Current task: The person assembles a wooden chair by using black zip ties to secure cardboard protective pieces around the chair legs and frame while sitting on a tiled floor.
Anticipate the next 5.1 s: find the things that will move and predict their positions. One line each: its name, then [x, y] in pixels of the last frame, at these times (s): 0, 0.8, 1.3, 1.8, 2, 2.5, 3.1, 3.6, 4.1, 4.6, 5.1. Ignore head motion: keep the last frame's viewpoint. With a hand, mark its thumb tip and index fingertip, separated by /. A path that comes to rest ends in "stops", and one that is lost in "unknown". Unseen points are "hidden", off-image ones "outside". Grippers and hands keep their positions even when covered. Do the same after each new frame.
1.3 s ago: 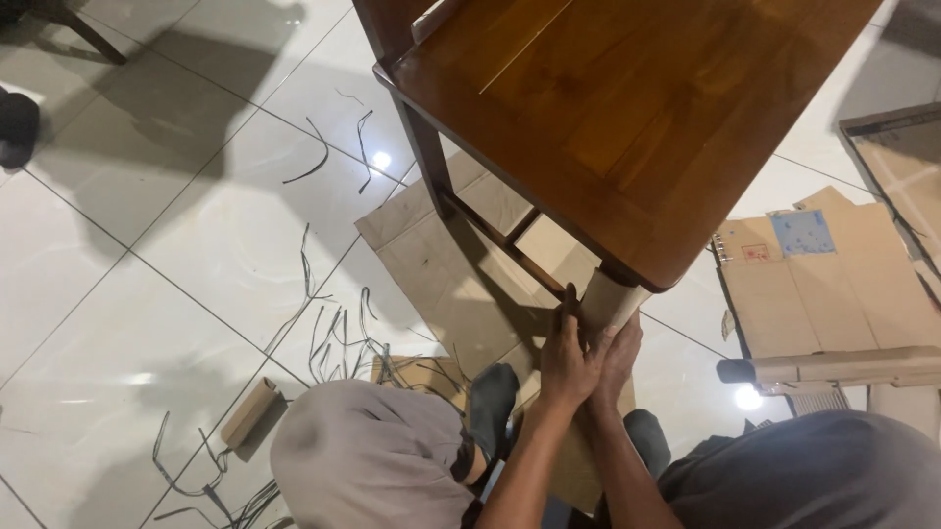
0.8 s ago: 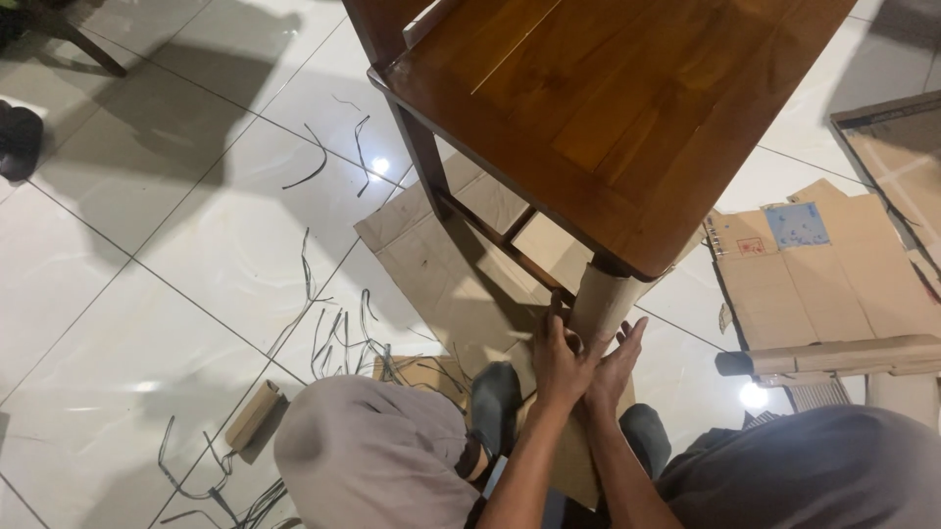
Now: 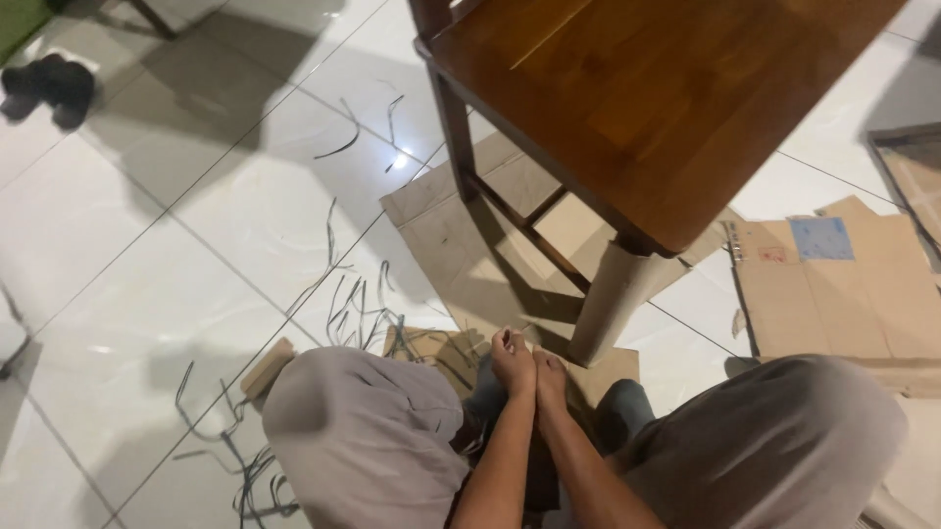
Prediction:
black twist tie: [382, 287] [382, 287] [382, 287] [386, 272] [432, 264] [541, 345] [650, 297] [635, 290] [676, 280] [679, 309] [657, 307]
long brown cardboard sleeve: [612, 304] [612, 304] [612, 304] [612, 304] [612, 304] [612, 304] [616, 286] [619, 270] stops
left hand: [516, 330]/[511, 327] [436, 347]/[427, 343] [391, 318]/[383, 304] [391, 284]/[388, 278] [433, 277]/[426, 274] [546, 365]/[545, 361] [605, 289]/[586, 273] [621, 271]/[607, 245] [679, 270]/[646, 231] [673, 265]/[651, 236] [670, 269]/[656, 238]
right hand: [539, 356]/[545, 366] [476, 364]/[480, 365] [462, 360]/[466, 360] [482, 349]/[484, 351] [496, 319]/[492, 321] [547, 291]/[529, 294] [669, 290]/[662, 283] [658, 266]/[649, 253] [681, 259]/[649, 292] [671, 236]/[662, 246] [659, 241]/[656, 257]

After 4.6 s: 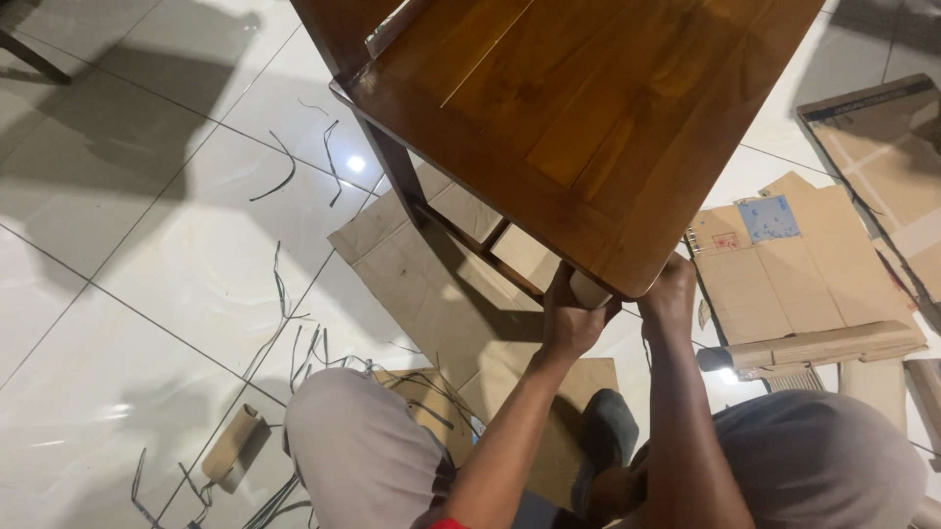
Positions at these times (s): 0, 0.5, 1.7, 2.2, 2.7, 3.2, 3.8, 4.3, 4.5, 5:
black twist tie: [644, 331] [623, 328] [616, 312] [568, 290] [557, 302] [571, 306] [582, 308] [586, 305] [590, 306] [592, 311]
long brown cardboard sleeve: [587, 294] [584, 297] [576, 304] [574, 310] [574, 313] [583, 302] [588, 296] stops
left hand: [630, 292]/[605, 267] [628, 297]/[609, 269] [569, 305]/[573, 250] [559, 276]/[566, 270] [546, 303]/[558, 308] [572, 316]/[577, 320] [581, 317]/[592, 325] [586, 315]/[591, 326] [587, 313]/[594, 324] [598, 316]/[601, 327]
right hand: [625, 261]/[618, 272] [614, 266]/[614, 279] [582, 314]/[592, 279] [568, 307]/[582, 280] [576, 305]/[586, 287] [583, 315]/[584, 304] [581, 307]/[606, 290] [607, 305]/[615, 303] [615, 312]/[613, 301] [602, 343]/[599, 334]

